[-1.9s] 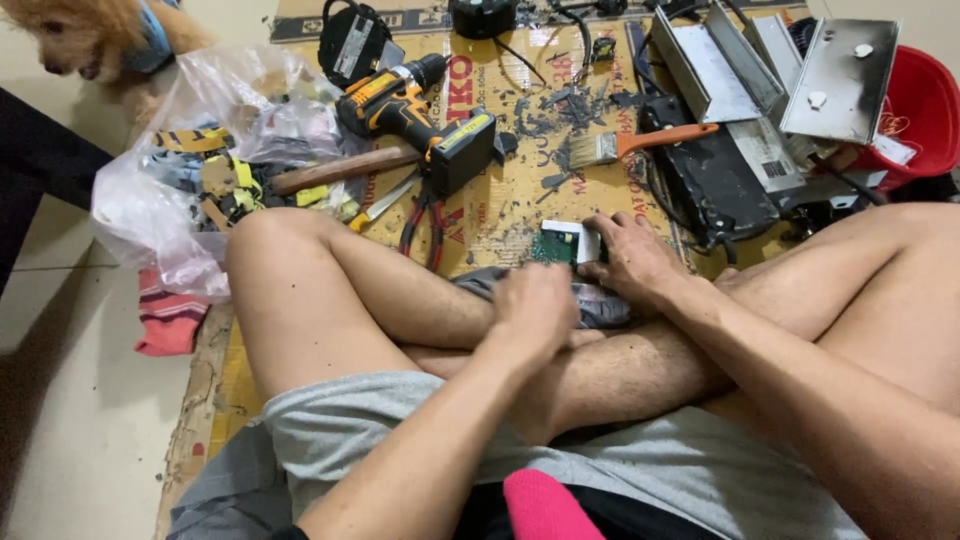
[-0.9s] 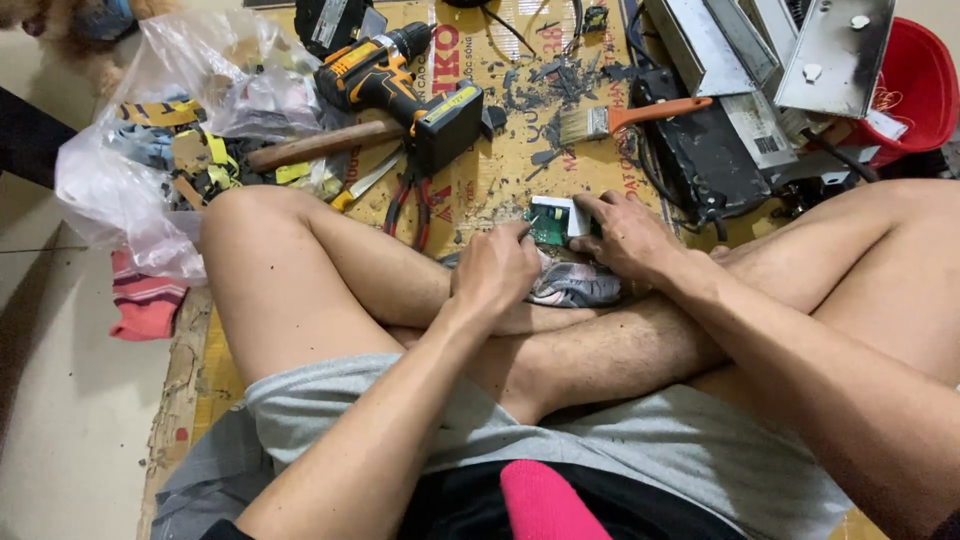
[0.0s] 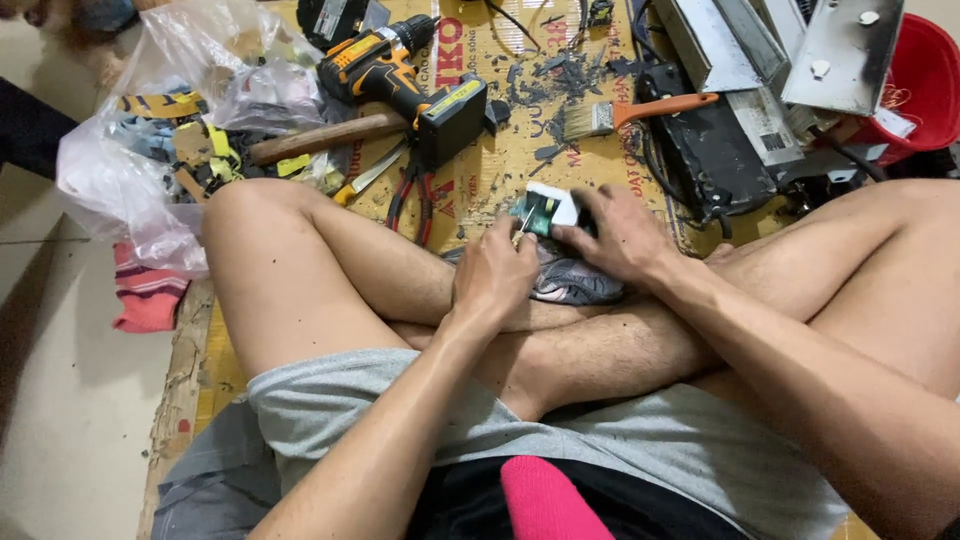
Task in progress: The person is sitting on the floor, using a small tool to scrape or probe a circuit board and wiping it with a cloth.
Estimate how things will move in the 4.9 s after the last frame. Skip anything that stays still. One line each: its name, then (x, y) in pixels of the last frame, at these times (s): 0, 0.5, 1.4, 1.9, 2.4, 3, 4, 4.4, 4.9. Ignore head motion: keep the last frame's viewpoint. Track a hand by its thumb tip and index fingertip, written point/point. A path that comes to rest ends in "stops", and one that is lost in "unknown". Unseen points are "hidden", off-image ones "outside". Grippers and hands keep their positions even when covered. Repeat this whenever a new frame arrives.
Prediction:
green circuit board with metal bracket: (554, 210) (559, 207) (563, 208) (539, 188) (563, 198) stops
small metal screwdriver: (523, 225) (530, 228) (551, 239) hidden hidden (570, 236) (567, 224) stops
left hand: (534, 246)/(529, 234) (545, 250)/(535, 244) (552, 251)/(556, 240) (578, 237)/(572, 245) (573, 251)/(576, 237) (585, 252)/(583, 237) (591, 242)/(594, 236) (577, 228)/(581, 224) (570, 229)/(568, 221)
right hand: (553, 230)/(568, 199) (589, 241)/(616, 205) (596, 234)/(594, 226) (596, 232)/(590, 224) (593, 215)/(596, 215) (604, 223)/(601, 216) (603, 219)/(597, 209) (589, 223)/(580, 172) (591, 221)/(595, 204)

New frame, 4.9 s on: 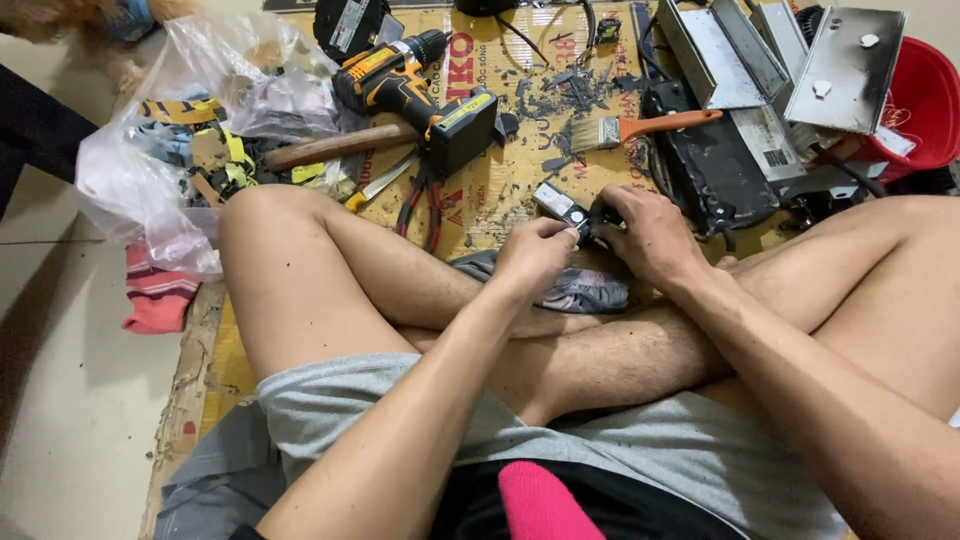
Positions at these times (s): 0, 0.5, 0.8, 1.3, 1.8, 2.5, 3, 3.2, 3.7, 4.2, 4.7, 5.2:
green circuit board with metal bracket: (570, 212) (571, 212) (569, 213) (574, 230) (586, 228) (564, 218) (571, 218) (567, 216) (572, 212) (564, 206) stops
left hand: (578, 237)/(576, 230) (578, 247)/(584, 240) (563, 253)/(572, 252) (549, 250)/(546, 253) (563, 250)/(565, 256) (569, 265)/(575, 263) (564, 237)/(567, 235) (552, 246)/(559, 238) (563, 237)/(567, 224) (560, 239)/(565, 226) stops
right hand: (598, 231)/(603, 214) (602, 229)/(617, 187) (603, 241)/(607, 235) (597, 240)/(600, 250) (606, 239)/(604, 248) (608, 230)/(606, 237) (604, 231)/(611, 230) (600, 229)/(600, 228) (593, 247)/(596, 206) (586, 234)/(584, 213) stops

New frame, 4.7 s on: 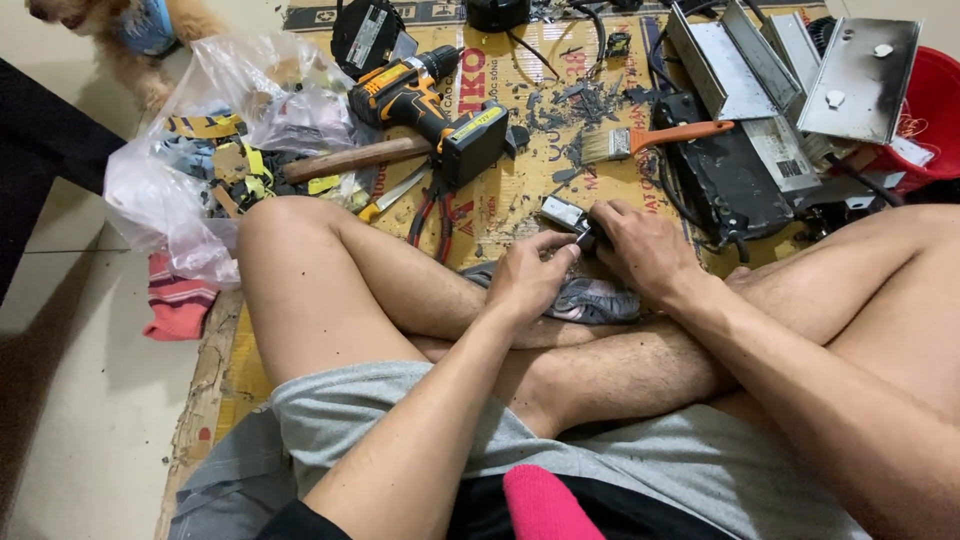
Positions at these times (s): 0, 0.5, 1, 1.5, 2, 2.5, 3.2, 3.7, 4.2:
green circuit board with metal bracket: (574, 219) (574, 216) (573, 218) (572, 218) (577, 227) (589, 240) (575, 212) (579, 207) (573, 216)
small metal screwdriver: (578, 240) (577, 239) (575, 243) (574, 241) (564, 241) hidden hidden (545, 229) (551, 255)
left hand: (572, 251)/(577, 241) (574, 253)/(577, 245) (575, 256)/(575, 250) (568, 252)/(565, 249) (571, 260)/(565, 252) (573, 261)/(566, 257) (579, 245)/(575, 246) (543, 250)/(542, 232) (552, 271)/(549, 263)
right hand: (604, 252)/(594, 218) (601, 244)/(595, 220) (597, 244)/(595, 225) (597, 238)/(601, 225) (611, 215)/(616, 194) (583, 259)/(594, 239) (581, 242)/(599, 223) (582, 215)/(608, 208) (575, 244)/(602, 220)

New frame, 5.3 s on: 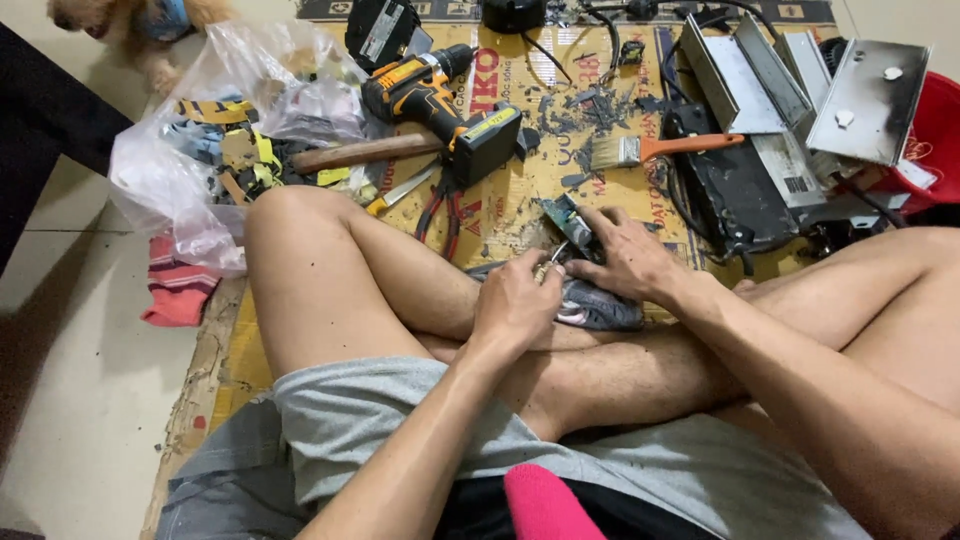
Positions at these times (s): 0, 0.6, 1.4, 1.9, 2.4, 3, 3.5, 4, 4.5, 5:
green circuit board with metal bracket: (574, 226) (593, 213) (599, 227) (603, 222) (609, 220) (602, 220) (605, 220) (606, 218) (604, 221) (611, 212)
small metal screwdriver: (552, 258) (558, 257) (582, 235) hidden hidden hidden hidden hidden hidden hidden
left hand: (555, 269)/(550, 265) (558, 273)/(557, 260) (584, 254)/(582, 240) (582, 250)/(583, 247) (594, 242)/(590, 245) (586, 261)/(593, 256) (587, 260)/(591, 258) (590, 262)/(594, 259) (591, 261)/(596, 253) (590, 256)/(594, 246)
right hand: (566, 269)/(575, 211) (575, 200)/(582, 189) (598, 229)/(611, 213) (606, 235)/(620, 227) (603, 228)/(615, 220) (600, 235)/(610, 223) stops

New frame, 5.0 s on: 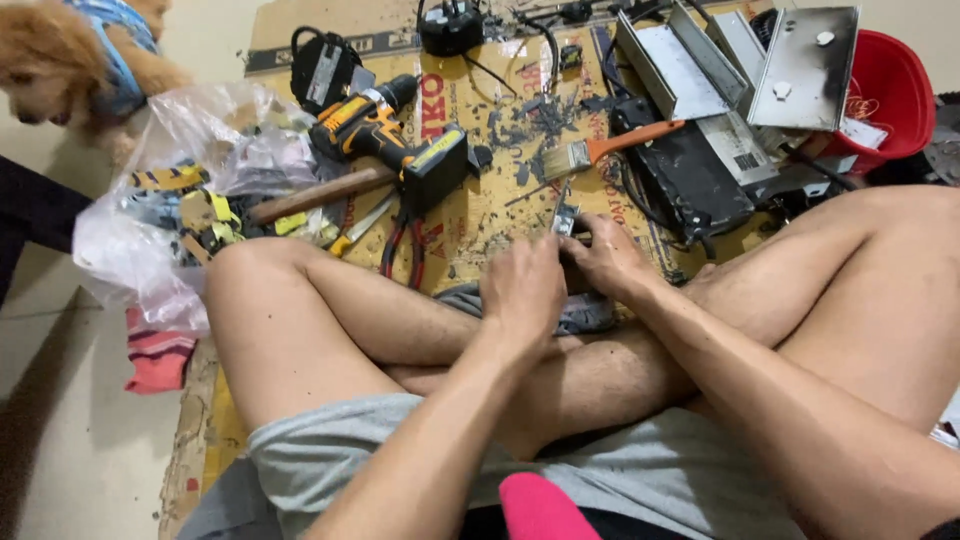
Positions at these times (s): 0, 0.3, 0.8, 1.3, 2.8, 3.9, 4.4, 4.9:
left hand: (548, 268)/(552, 257) (553, 267)/(560, 256) (556, 262)/(562, 257) (560, 258)/(560, 262) (547, 282)/(550, 278) (544, 263)/(551, 263) (537, 275)/(545, 273) (539, 275)/(547, 274)

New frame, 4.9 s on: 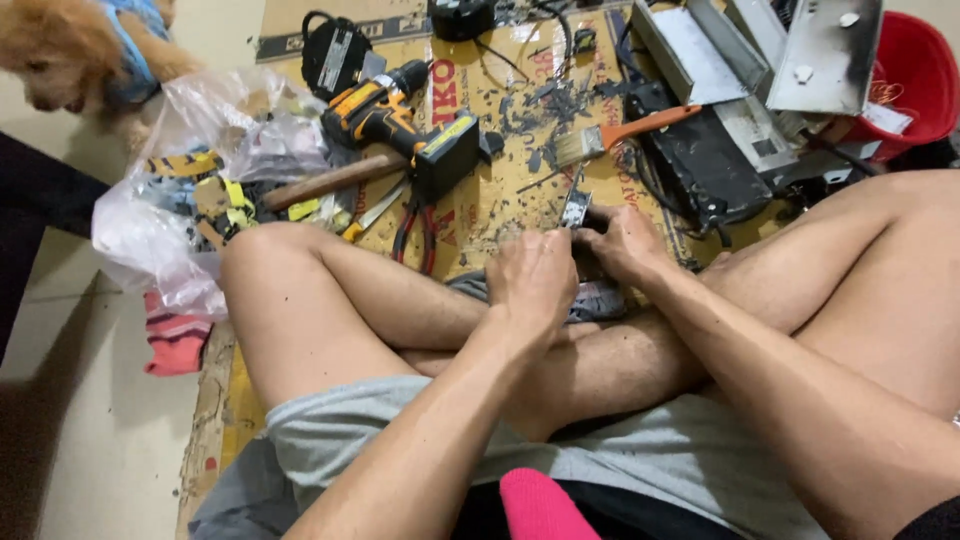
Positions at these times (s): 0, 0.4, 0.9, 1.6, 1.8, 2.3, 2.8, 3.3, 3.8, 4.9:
green circuit board with metal bracket: (576, 213) (577, 212) (576, 212) (570, 216) (570, 215) (572, 242) (596, 253) stops
left hand: (551, 256)/(559, 256) (550, 247)/(559, 253) (553, 257)/(561, 256) (547, 256)/(554, 252) (547, 260)/(554, 255) (540, 267)/(544, 268) (556, 267)/(565, 263) (566, 270)/(577, 265) (561, 266)/(576, 273) (572, 273)/(578, 269)
right hand: (579, 231)/(579, 218) (580, 233)/(579, 224) (578, 233)/(578, 223) (568, 235)/(570, 226) (571, 237)/(576, 227) (588, 253)/(581, 211) (599, 272)/(610, 233) (599, 271)/(604, 231) stops

